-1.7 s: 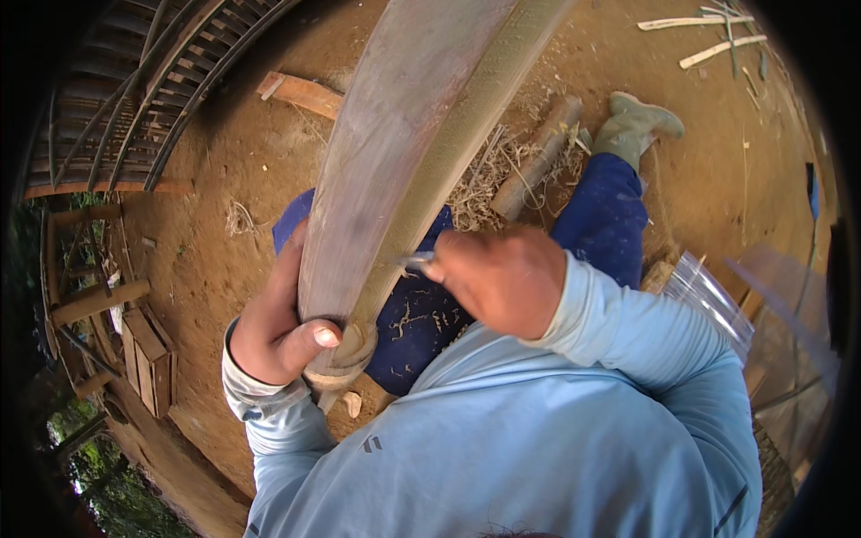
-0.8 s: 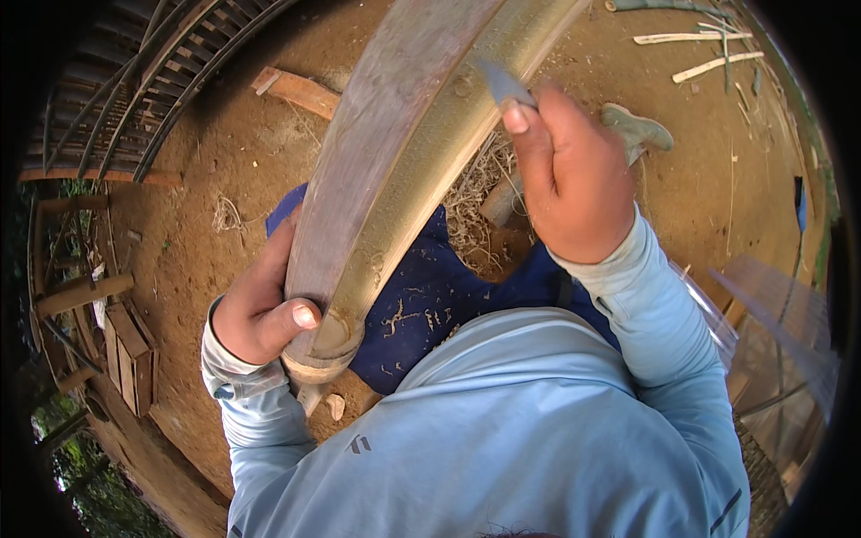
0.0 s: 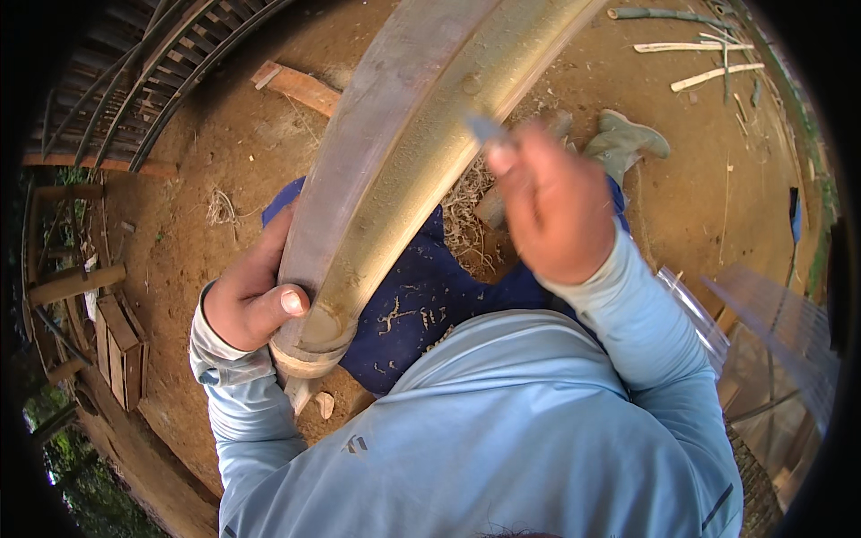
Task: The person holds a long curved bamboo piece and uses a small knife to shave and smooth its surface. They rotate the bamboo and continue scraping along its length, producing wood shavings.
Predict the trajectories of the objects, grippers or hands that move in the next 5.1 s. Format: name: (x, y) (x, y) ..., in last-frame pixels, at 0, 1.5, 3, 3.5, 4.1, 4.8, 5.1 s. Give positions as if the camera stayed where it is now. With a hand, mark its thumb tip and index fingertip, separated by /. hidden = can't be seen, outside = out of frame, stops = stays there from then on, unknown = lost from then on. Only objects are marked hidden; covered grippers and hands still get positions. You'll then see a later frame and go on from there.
long bamboo pole with carved slot: (387, 161) (399, 157) (421, 117) (446, 89) (455, 79) (445, 98) (424, 120)
small knife with black handle: (490, 133) (557, 40) (484, 203) (566, 100) (649, 21) (648, 36) (574, 127)
right hand: (490, 155)/(514, 170) (548, 63)/(569, 93) (494, 209)/(469, 148) (553, 106)/(535, 40) (626, 30)/outside (617, 50)/outside (549, 140)/(540, 56)

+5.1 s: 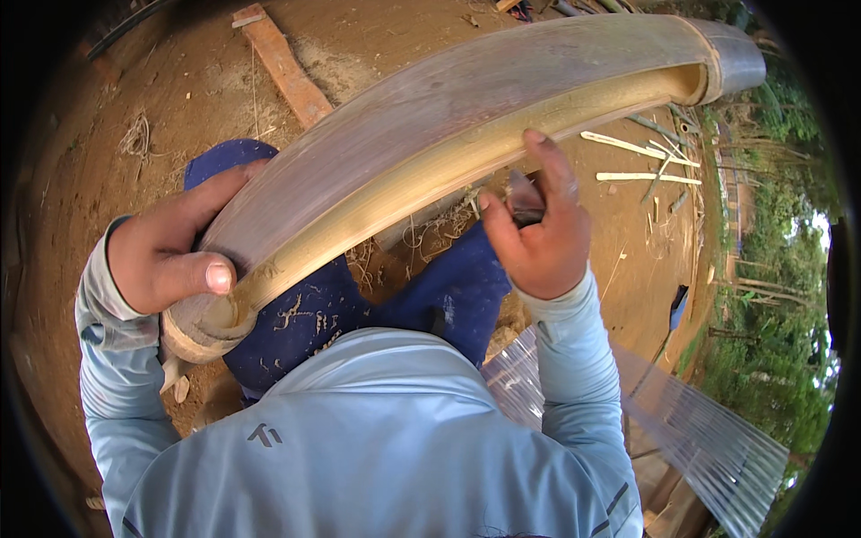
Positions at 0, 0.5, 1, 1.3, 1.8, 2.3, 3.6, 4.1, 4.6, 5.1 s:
long bamboo pole with carved slot: (410, 141) (367, 165) (341, 182) (325, 193) (378, 203) (343, 201) (483, 152) (470, 151) (454, 110) (455, 112)
small knife with black handle: (523, 196) (372, 279) (334, 340) (314, 306) (335, 274) (393, 272) (511, 186) (556, 171) (561, 123) (556, 124)
right hand: (493, 197)/(529, 130) (365, 278)/(346, 227) (338, 332)/(296, 315) (314, 317)/(283, 251) (320, 294)/(316, 259) (368, 271)/(371, 270) (489, 161)/(523, 130) (526, 137)/(550, 102) (543, 90)/(567, 60) (538, 101)/(550, 74)

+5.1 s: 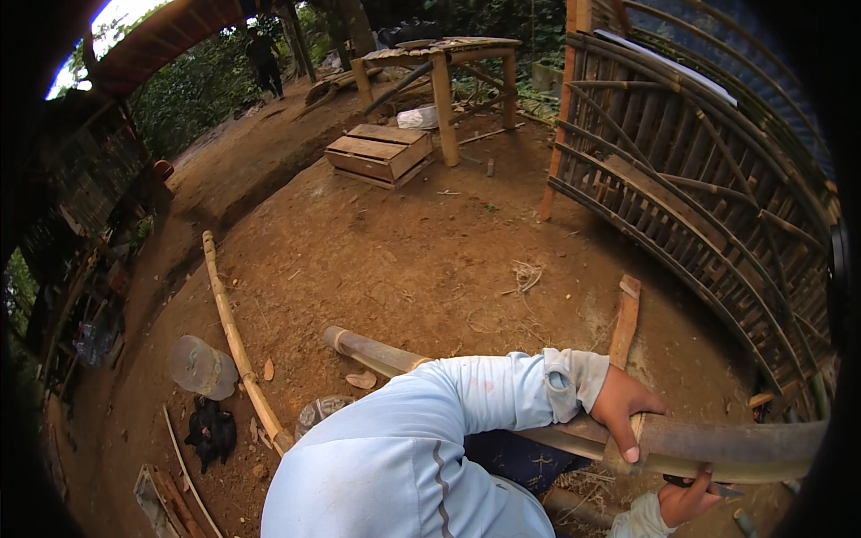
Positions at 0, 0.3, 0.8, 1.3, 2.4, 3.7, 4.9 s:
small knife with black handle: (708, 487) (708, 486) (703, 482) (704, 481) (697, 482) (662, 518) (742, 514)
left hand: (622, 463)/(664, 422) (623, 465)/(662, 424) (627, 451)/(650, 424) (621, 462)/(656, 427) (612, 474)/(667, 430) (598, 470)/(662, 421) (598, 469)/(657, 412)
right hand: (710, 467)/(727, 458) (710, 467)/(718, 461) (707, 464)/(720, 455) (709, 464)/(724, 453) (709, 465)/(728, 451) (686, 522)/(684, 503) (749, 504)/(739, 507)

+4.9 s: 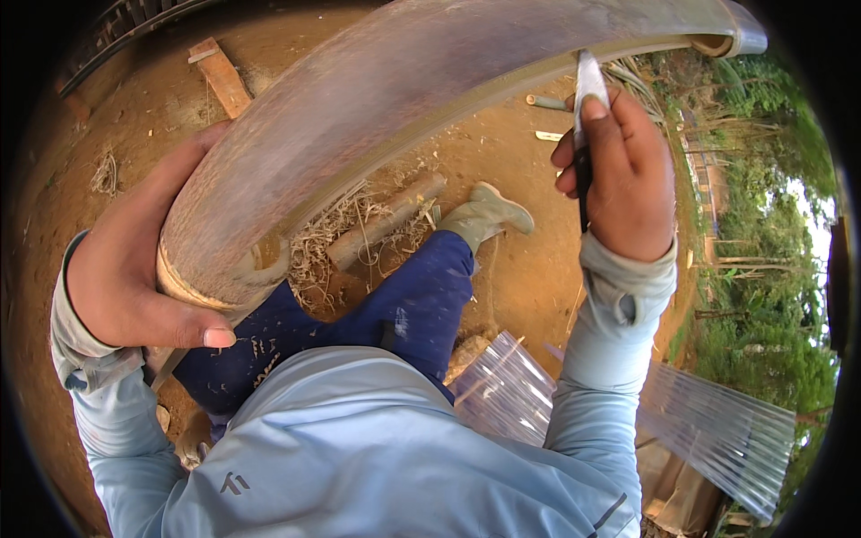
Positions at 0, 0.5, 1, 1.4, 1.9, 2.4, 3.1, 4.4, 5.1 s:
long bamboo pole with carved slot: (370, 108) (365, 110) (348, 121) (342, 127) (336, 132) (328, 133) (331, 136) (327, 129) (317, 141)
small knife with black handle: (587, 121) (571, 103) (561, 103) (570, 103) (547, 103) (487, 132) (520, 119) (435, 155) (455, 140)
left hand: (228, 342)/(241, 135) (233, 355)/(233, 133) (242, 346)/(229, 134) stops
right hand: (588, 104)/(567, 114) (572, 114)/(570, 137) (568, 117)/(569, 134) (557, 119)/(558, 131) (536, 124)/(542, 136) (495, 143)/(510, 155) (509, 138)/(515, 146) (435, 173)/(442, 179) (433, 165)/(449, 177)

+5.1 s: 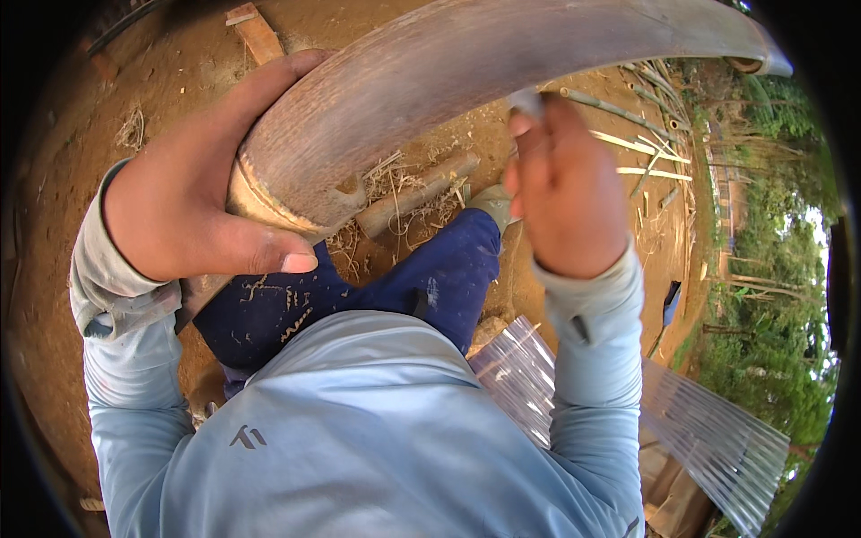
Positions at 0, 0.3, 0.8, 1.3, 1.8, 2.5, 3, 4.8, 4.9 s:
long bamboo pole with carved slot: (410, 81) (401, 83) (404, 81) (403, 85) (402, 89) (398, 92) (394, 95) hidden (360, 117)
small knife with black handle: (525, 108) (509, 107) (492, 124) (422, 167) (477, 132) (428, 153) (450, 145) (407, 160) (407, 159)
right hand: (504, 126)/(513, 141) (483, 122)/(491, 129) (486, 151)/(488, 149) (440, 185)/(432, 168) (464, 154)/(481, 159) (436, 172)/(452, 172) (449, 165)/(462, 165) (414, 175)/(421, 162) (413, 176)/(416, 161)

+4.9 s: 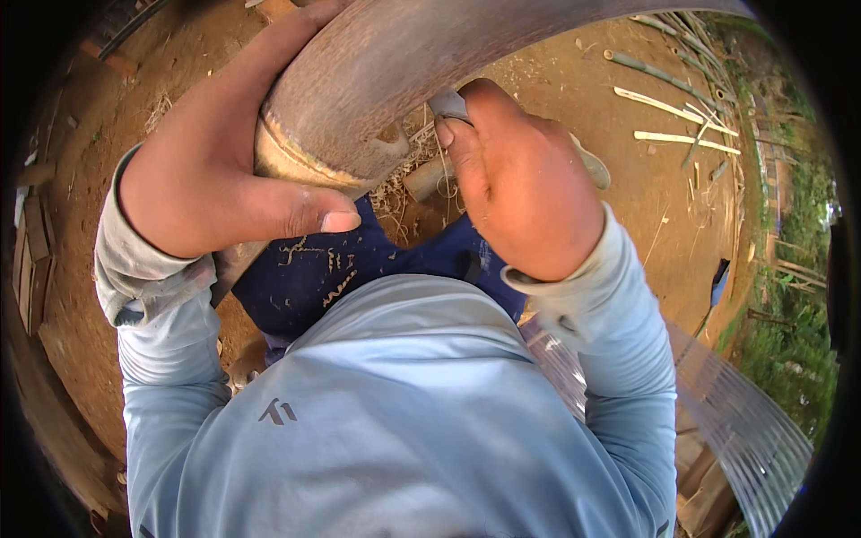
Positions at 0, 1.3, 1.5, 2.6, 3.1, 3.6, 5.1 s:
long bamboo pole with carved slot: (390, 61) (381, 63) (383, 58) outside (454, 6) (402, 30) (382, 28)
small knife with black handle: (449, 105) (427, 130) (496, 107) (579, 108) (570, 127) (491, 236) (472, 150)
left hand: (328, 233)/(322, 24) (323, 239)/(316, 18) (322, 238)/(317, 22) (269, 210)/(326, 32) (275, 226)/(329, 25) (284, 238)/(344, 24) (281, 218)/(312, 37)
right hand: (457, 122)/(460, 107) (458, 139)/(460, 134) (494, 136)/(490, 138) (576, 107)/(564, 102) (553, 127)/(549, 111) (461, 268)/(442, 235) (414, 131)/(414, 113)

